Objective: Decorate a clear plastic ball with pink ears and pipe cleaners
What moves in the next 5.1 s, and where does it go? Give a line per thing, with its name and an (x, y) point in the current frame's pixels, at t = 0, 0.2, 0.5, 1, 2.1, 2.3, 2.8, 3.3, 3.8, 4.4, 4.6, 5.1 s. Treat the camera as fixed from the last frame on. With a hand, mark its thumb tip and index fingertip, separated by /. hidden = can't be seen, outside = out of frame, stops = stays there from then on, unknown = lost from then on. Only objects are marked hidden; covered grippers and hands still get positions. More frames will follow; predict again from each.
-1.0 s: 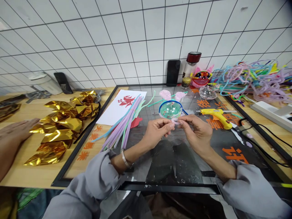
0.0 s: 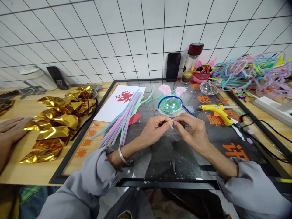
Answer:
small pale lilac pipe cleaner piece: (172, 124) (172, 124) (172, 124) (173, 120) (173, 121) (174, 121) (173, 121) (174, 119) (174, 120) (174, 118) (174, 116) (174, 110)
left hand: (173, 123)/(170, 130) (173, 123)/(170, 130) (172, 123)/(169, 130) (174, 122)/(171, 124) (171, 123)/(172, 126) (172, 122)/(172, 125) (173, 121)/(171, 124) (176, 122)/(173, 121) (172, 122)/(174, 121) (172, 121)/(174, 121) (172, 120)/(174, 119) (168, 108)/(165, 102)
right hand: (175, 122)/(173, 126) (176, 122)/(173, 126) (175, 122)/(173, 127) (177, 121)/(174, 125) (177, 122)/(175, 127) (176, 122)/(175, 127) (174, 122)/(173, 126) (174, 119)/(175, 121) (175, 119)/(175, 121) (175, 119)/(175, 122) (176, 116)/(175, 118) (176, 109)/(175, 110)

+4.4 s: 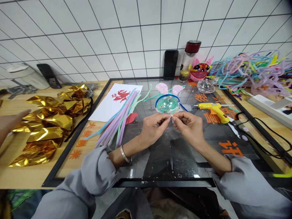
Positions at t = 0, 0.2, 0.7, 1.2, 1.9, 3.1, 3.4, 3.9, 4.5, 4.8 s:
small pale lilac pipe cleaner piece: (172, 117) (171, 115) (172, 109) (170, 106) (170, 108) (170, 110) stops
left hand: (169, 120)/(172, 120) (169, 119)/(171, 117) (165, 107)/(162, 101) (169, 109)/(167, 103) (167, 110)/(169, 105) (165, 109)/(167, 106) (167, 110)/(169, 110) (170, 112)/(170, 115) stops
right hand: (172, 118)/(172, 121) (173, 115)/(172, 117) (173, 108)/(173, 109) (172, 107)/(170, 109) (174, 112)/(170, 107) (173, 111)/(174, 114) (173, 112)/(174, 114) (171, 113)/(173, 117) stops

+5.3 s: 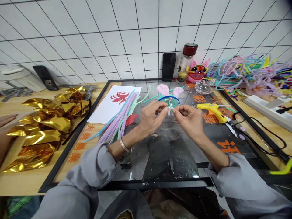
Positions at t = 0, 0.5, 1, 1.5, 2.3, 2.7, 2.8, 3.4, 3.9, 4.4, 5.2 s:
left hand: (166, 108)/(167, 109) (168, 108)/(163, 102) (169, 109)/(168, 108) (167, 109)/(167, 108) (168, 107)/(169, 106) (168, 105)/(168, 106) (168, 105)/(167, 105) (167, 106)/(165, 106) (169, 108)/(167, 107) (166, 107)/(166, 106) (168, 112)/(167, 115)
right hand: (172, 111)/(173, 114) (172, 109)/(173, 113) (172, 109)/(172, 112) (172, 108)/(172, 111) (172, 107)/(171, 111) (171, 106)/(172, 108) (173, 106)/(173, 108) (177, 107)/(176, 101) (173, 110)/(173, 113) (175, 110)/(174, 114) (171, 114)/(171, 117)

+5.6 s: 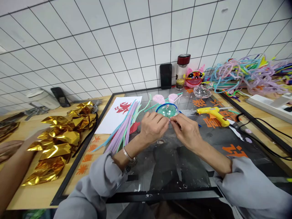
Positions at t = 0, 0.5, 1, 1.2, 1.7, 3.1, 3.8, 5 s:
left hand: (168, 120)/(165, 123) (168, 121)/(164, 126) (168, 118)/(168, 122) (169, 119)/(168, 124) (168, 120)/(167, 125) (169, 123)/(169, 123) (167, 121)/(173, 122) (172, 121)/(173, 121)

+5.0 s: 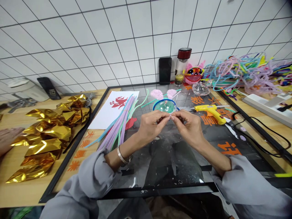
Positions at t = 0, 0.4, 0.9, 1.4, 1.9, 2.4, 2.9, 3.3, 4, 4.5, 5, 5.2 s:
small pale lilac pipe cleaner piece: (171, 116) (169, 115) (169, 116) (169, 120) (171, 115) (170, 115) (170, 115) (171, 116) (167, 113) stops
left hand: (170, 118)/(170, 118) (166, 115)/(167, 117) (166, 116)/(167, 119) (165, 115)/(167, 117) (169, 117)/(168, 117) (167, 116)/(167, 119) (168, 118)/(168, 120) (169, 118)/(168, 121) (167, 114)/(167, 118) (164, 113)/(165, 113) stops
right hand: (172, 116)/(169, 119) (172, 118)/(168, 119) (174, 118)/(169, 121) (169, 120)/(170, 118) (173, 116)/(171, 118) (172, 116)/(170, 119) (173, 117)/(171, 117) (174, 116)/(170, 119) (170, 115)/(169, 115) (169, 113)/(168, 113) stops

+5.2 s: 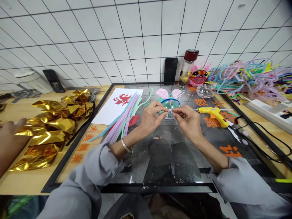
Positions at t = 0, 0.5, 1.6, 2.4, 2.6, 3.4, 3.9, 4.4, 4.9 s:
left hand: (168, 112)/(168, 111) (167, 113)/(164, 106) (167, 113)/(162, 105) (168, 114)/(163, 104) (168, 115)/(162, 105) (168, 114)/(163, 105) (169, 114)/(167, 106) (168, 115)/(170, 111) (169, 117)/(171, 112)
right hand: (174, 113)/(171, 113) (173, 111)/(177, 108) (174, 115)/(173, 116) stops

